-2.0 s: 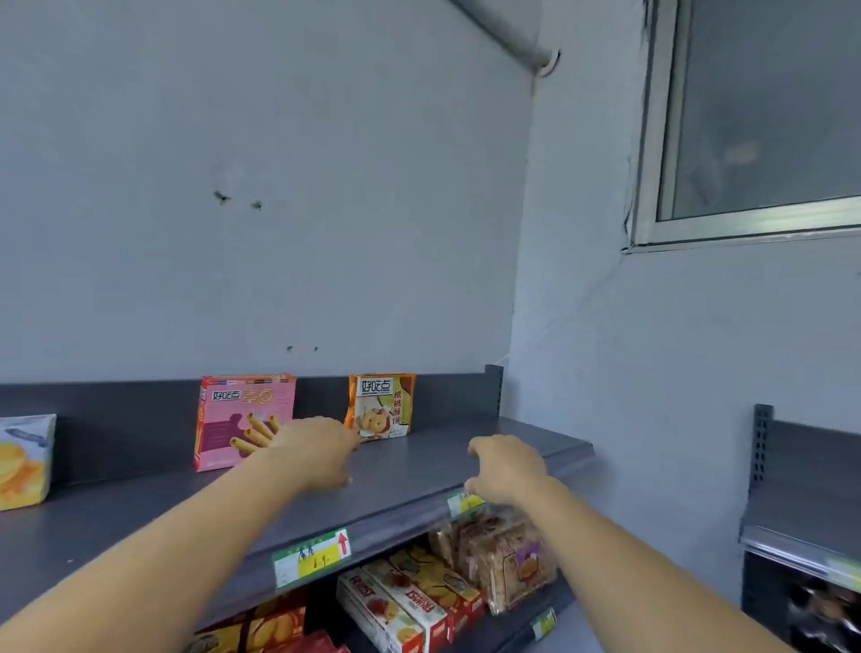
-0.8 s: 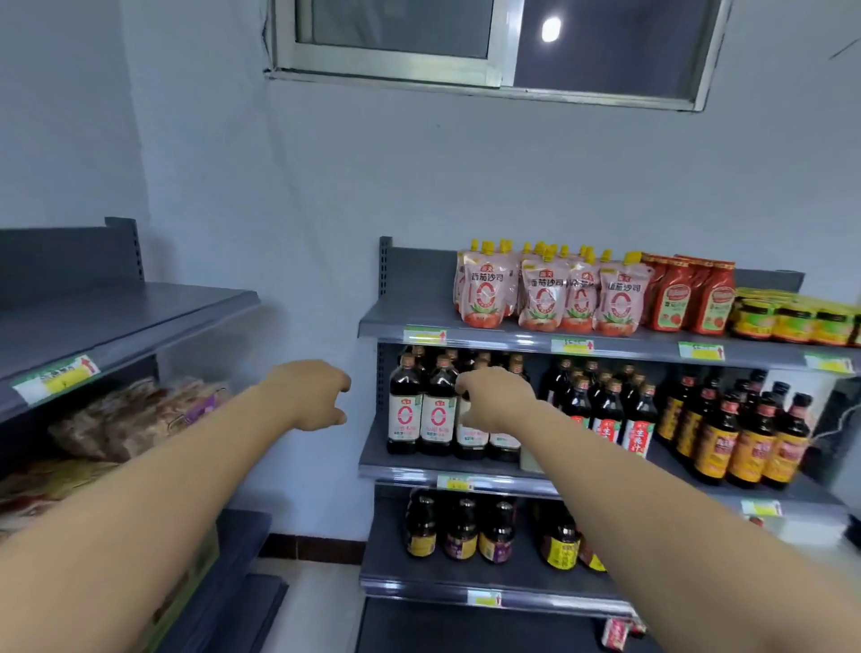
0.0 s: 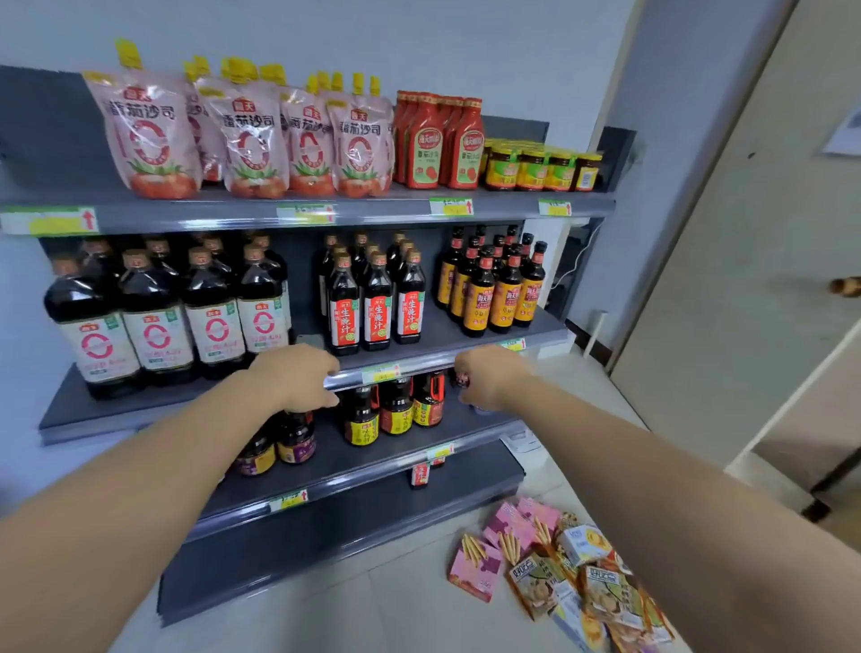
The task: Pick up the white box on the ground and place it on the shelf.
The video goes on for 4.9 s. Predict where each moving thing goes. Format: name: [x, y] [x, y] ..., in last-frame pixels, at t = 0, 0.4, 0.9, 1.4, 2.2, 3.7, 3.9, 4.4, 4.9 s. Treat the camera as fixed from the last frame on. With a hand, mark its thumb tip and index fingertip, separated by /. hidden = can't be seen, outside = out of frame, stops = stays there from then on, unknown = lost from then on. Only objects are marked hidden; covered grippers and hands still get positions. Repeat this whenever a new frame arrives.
white Landy Castle cookie box: [585, 544] [585, 544] [585, 544] [585, 544] [585, 544] [613, 411] [603, 385] [526, 365] [370, 401]
left hand: [339, 396]/[337, 370] [462, 376]/[461, 360] [564, 392]/[560, 384] [621, 427]/[619, 427] [612, 504]/[604, 501] [600, 404]/[592, 399] [590, 379]/[574, 372] [515, 362]/[494, 355] [348, 417]/[330, 403]
right hand: [470, 391]/[468, 380] [556, 394]/[552, 378] [645, 428]/[642, 417] [696, 469]/[691, 461] [637, 506]/[639, 507] [642, 401]/[636, 402] [633, 372]/[626, 374] [556, 343]/[546, 333] [408, 352]/[390, 336]

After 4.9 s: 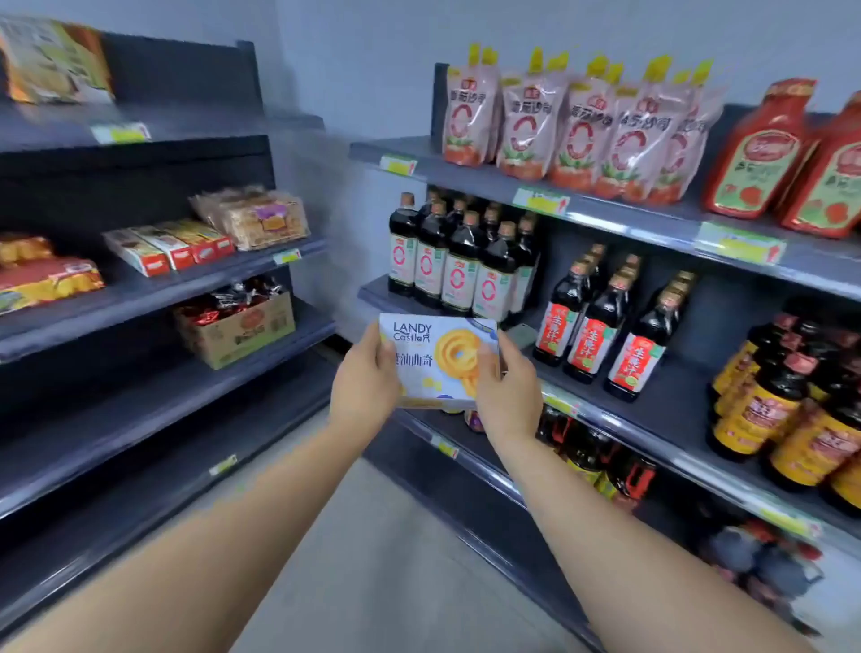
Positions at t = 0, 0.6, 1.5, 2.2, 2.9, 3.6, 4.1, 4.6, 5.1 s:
white Landy Castle cookie box: [439, 361] [188, 252] outside outside outside outside outside outside hidden
left hand: [385, 340]/[394, 328] [95, 233]/[97, 215] outside outside outside outside outside outside outside/[2, 135]
right hand: [488, 341]/[500, 325] [241, 219]/[254, 205] outside outside outside outside outside outside [73, 164]/[86, 156]

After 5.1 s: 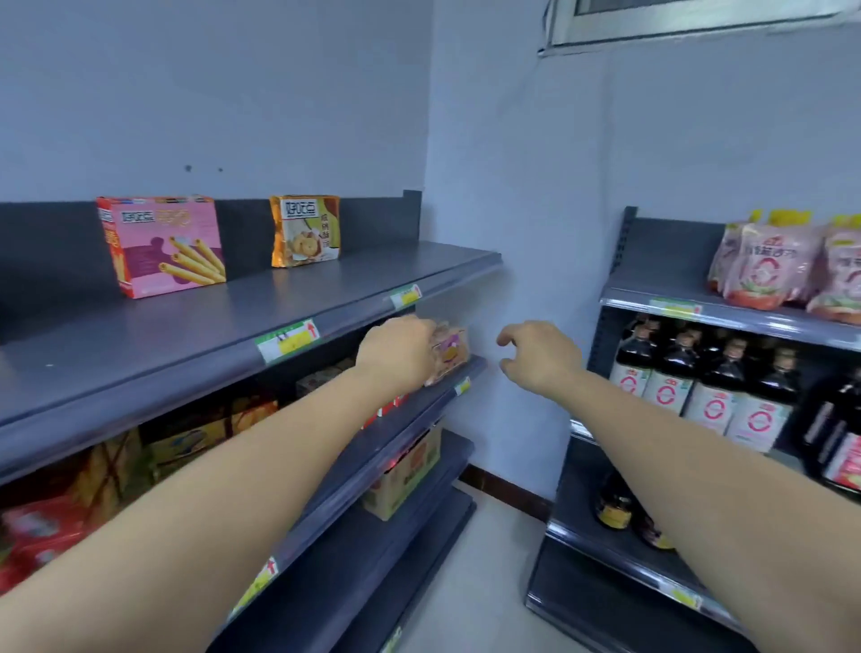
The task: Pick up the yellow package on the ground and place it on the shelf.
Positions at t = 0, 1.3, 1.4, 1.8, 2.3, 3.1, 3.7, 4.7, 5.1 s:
left hand: [431, 346]/[430, 332] outside outside outside outside outside outside outside outside
right hand: [509, 357]/[501, 344] outside outside unknown

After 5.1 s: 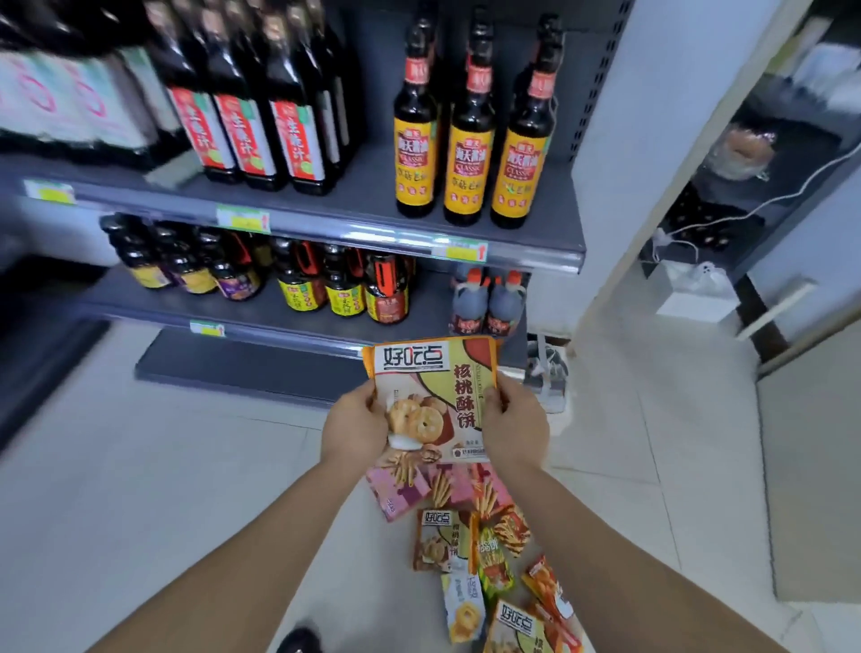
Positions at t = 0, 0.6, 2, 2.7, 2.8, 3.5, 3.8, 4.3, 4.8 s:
yellow walnut cookie package: [432, 399] outside hidden hidden hidden outside outside outside hidden
left hand: [373, 400]/[391, 398] outside unknown
right hand: [492, 388]/[480, 388] [10, 278]/[23, 258] outside outside outside outside outside outside outside

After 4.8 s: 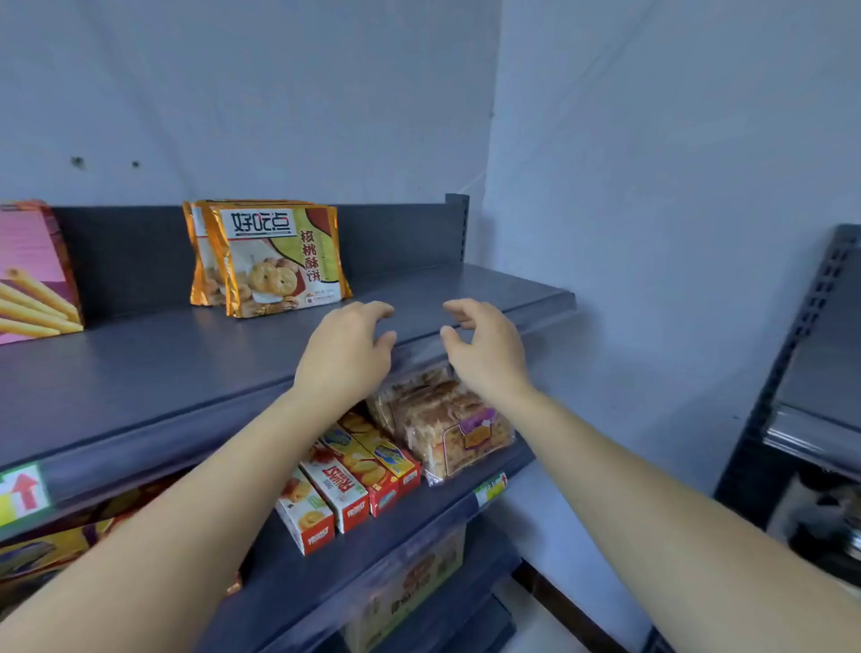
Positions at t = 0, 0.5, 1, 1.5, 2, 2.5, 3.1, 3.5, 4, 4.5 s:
left hand: [389, 328]/[388, 301] [658, 585]/[653, 528] unknown
right hand: [447, 325]/[443, 302] [837, 646]/[809, 575] unknown

